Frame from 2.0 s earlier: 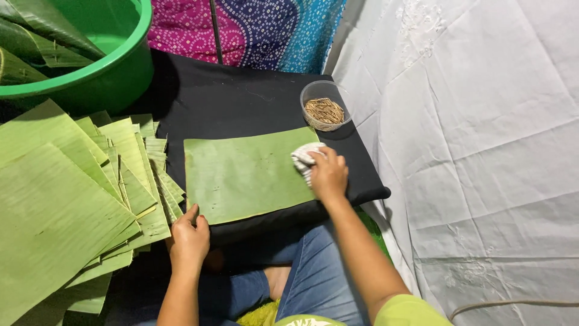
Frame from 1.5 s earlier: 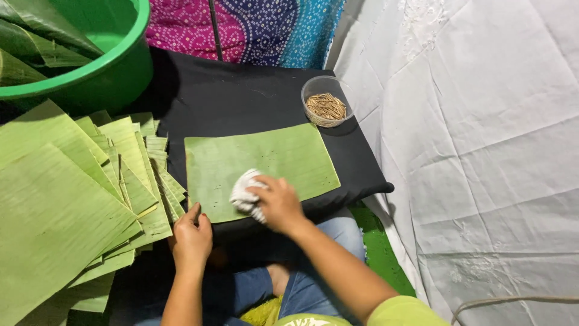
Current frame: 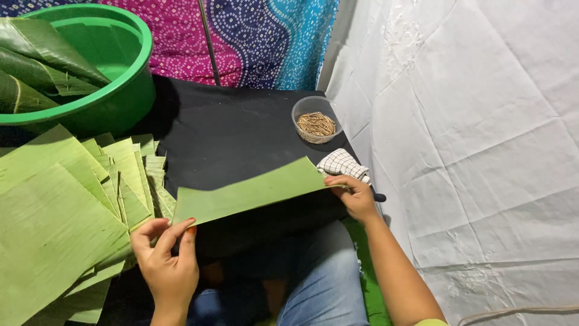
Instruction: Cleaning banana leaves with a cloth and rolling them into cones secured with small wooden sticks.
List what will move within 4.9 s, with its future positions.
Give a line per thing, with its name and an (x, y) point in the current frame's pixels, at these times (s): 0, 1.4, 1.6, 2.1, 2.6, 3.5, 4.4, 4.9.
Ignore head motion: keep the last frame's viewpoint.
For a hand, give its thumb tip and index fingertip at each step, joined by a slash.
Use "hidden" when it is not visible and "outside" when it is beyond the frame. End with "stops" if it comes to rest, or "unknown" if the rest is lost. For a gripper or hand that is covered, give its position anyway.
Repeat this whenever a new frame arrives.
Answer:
white checkered cloth: (345, 168) (343, 163) (337, 168) (339, 164) (206, 199) (269, 168) (292, 158) (208, 170)
left hand: (192, 230)/(192, 224) (215, 254)/(205, 238) (200, 253)/(184, 245) (195, 239)/(194, 245) (194, 231)/(194, 231) (197, 236)/(202, 227) stops
right hand: (341, 195)/(330, 186) (324, 165)/(323, 158) (336, 177)/(341, 161) (350, 172)/(344, 160) (219, 205)/(204, 196) (277, 177)/(272, 165) (300, 169)/(296, 158) (218, 180)/(213, 169)

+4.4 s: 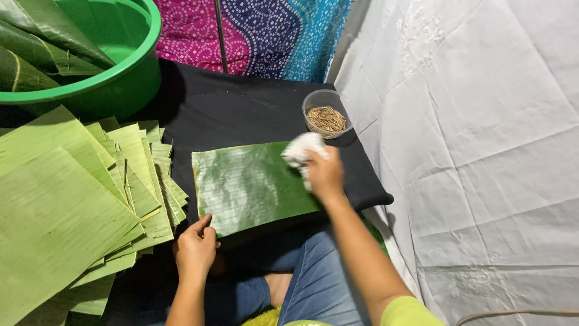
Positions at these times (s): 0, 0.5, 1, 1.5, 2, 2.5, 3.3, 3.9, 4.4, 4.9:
rectangular banana leaf: (264, 184) (271, 184) (266, 185) (270, 185) (267, 187) (268, 186) (272, 185) (274, 187) (275, 186) (285, 194)
white checkered cloth: (303, 154) (217, 163) (292, 146) (293, 187) (282, 179) (324, 174) (320, 154) (356, 165) (368, 166) (368, 166)
left hand: (209, 231)/(211, 220) (209, 230)/(212, 220) (208, 230)/(211, 219) (209, 230)/(212, 220) (209, 231)/(212, 221) (208, 231)/(212, 220) (207, 231)/(211, 220) (210, 232)/(213, 222) (216, 244)/(214, 229) (206, 225)/(206, 215)
right hand: (311, 165)/(307, 153) (226, 173)/(222, 162) (300, 154)/(296, 144) (303, 198)/(296, 186) (292, 190)/(285, 177) (332, 183)/(327, 174) (327, 162)/(324, 153) (362, 171)/(360, 162) (351, 221)/(333, 193) (371, 190)/(362, 180)

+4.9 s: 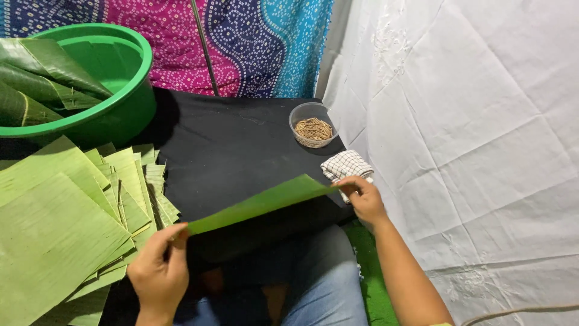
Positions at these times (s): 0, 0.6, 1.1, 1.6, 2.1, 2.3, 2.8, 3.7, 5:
rectangular banana leaf: (262, 203) (263, 203) (250, 195) (250, 192) (246, 192) (244, 190) (253, 186) (244, 179) (243, 182)
left hand: (182, 234)/(181, 224) (188, 186)/(189, 180) (178, 176)/(179, 173) (197, 201)/(191, 186) (190, 228)/(195, 233) (202, 216)/(199, 220) (233, 206)/(211, 176) (234, 204)/(228, 174) (235, 239)/(240, 220)
right hand: (350, 195)/(339, 186) (314, 158)/(318, 157) (308, 172)/(311, 155) (307, 173)/(309, 163) (306, 173)/(305, 171) (303, 175)/(301, 172) (300, 177)/(299, 170) (252, 166)/(251, 162) (257, 173)/(256, 169)

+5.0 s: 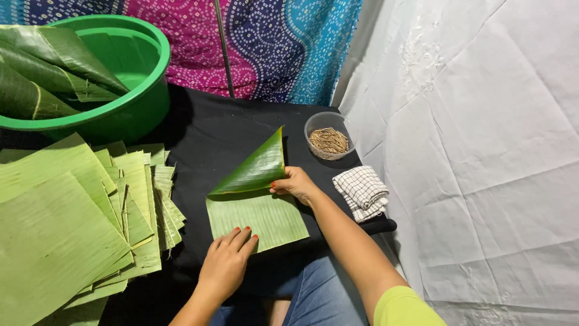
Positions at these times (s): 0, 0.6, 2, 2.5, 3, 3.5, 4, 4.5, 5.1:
rectangular banana leaf: (259, 194) (251, 175) (264, 195) (264, 193) (255, 160) (240, 156) (251, 151) (260, 157) (264, 163)
left hand: (246, 256)/(253, 236) (211, 162)/(203, 159) (240, 223)/(247, 212) (242, 226)/(247, 214) (264, 183)/(261, 178) (250, 161)/(268, 173) (260, 161)/(245, 168) (270, 181)/(269, 173) (265, 181)/(268, 174)
right hand: (273, 185)/(272, 180) (282, 194)/(277, 192) (290, 203)/(291, 196) (286, 193)/(289, 201) (275, 186)/(296, 137) (260, 197)/(281, 163) (265, 194)/(282, 168) (269, 201)/(283, 191) (341, 136)/(336, 132)

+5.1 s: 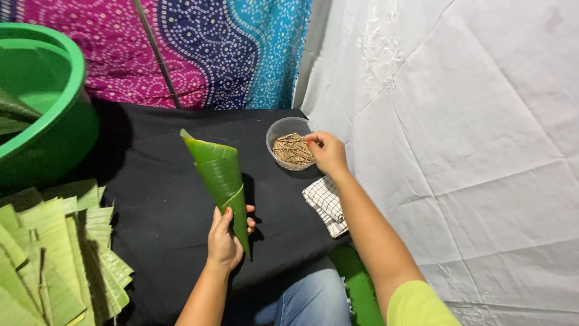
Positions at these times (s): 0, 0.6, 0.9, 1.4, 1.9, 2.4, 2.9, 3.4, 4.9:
small wooden stick: hidden hidden hidden (261, 172) (238, 209) (236, 210) (236, 210) (234, 209) (240, 212)
right hand: (310, 145)/(305, 142) (293, 135)/(292, 138) (292, 137)/(291, 140) (270, 172)/(264, 169) (249, 207)/(242, 209) (247, 207)/(242, 210) (247, 207)/(241, 210) (243, 208)/(239, 210) (254, 211)/(249, 213)

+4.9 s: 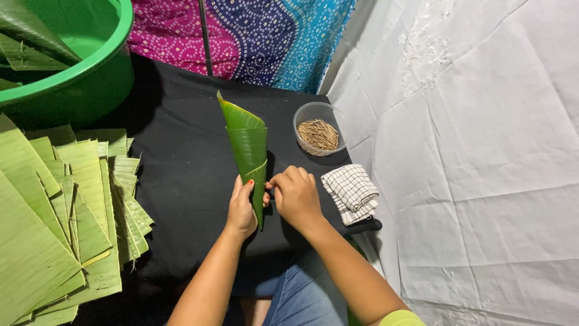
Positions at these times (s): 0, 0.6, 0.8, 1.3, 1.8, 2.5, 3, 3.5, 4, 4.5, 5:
rectangular banana leaf: (250, 156) (251, 155) (251, 157) (257, 157) (261, 158) (259, 158) (262, 158) (260, 156) (255, 160) (215, 166) (154, 132)
left hand: (251, 181)/(253, 166) (252, 182)/(255, 167) (251, 182)/(253, 167) (257, 188)/(253, 165) (259, 190)/(256, 165) (258, 191)/(258, 165) (257, 191)/(259, 165) (266, 207)/(262, 165) (255, 219)/(253, 184) (232, 211)/(212, 172) (172, 198)/(169, 160)
right hand: (279, 185)/(274, 186) (271, 187)/(267, 188) (273, 186)/(268, 186) (272, 187)/(268, 185) (270, 188)/(268, 185) (271, 190)/(269, 186) (269, 190)/(278, 181) (274, 187)/(284, 179) (251, 206)/(266, 167) (223, 210)/(232, 170) (155, 198)/(167, 150)

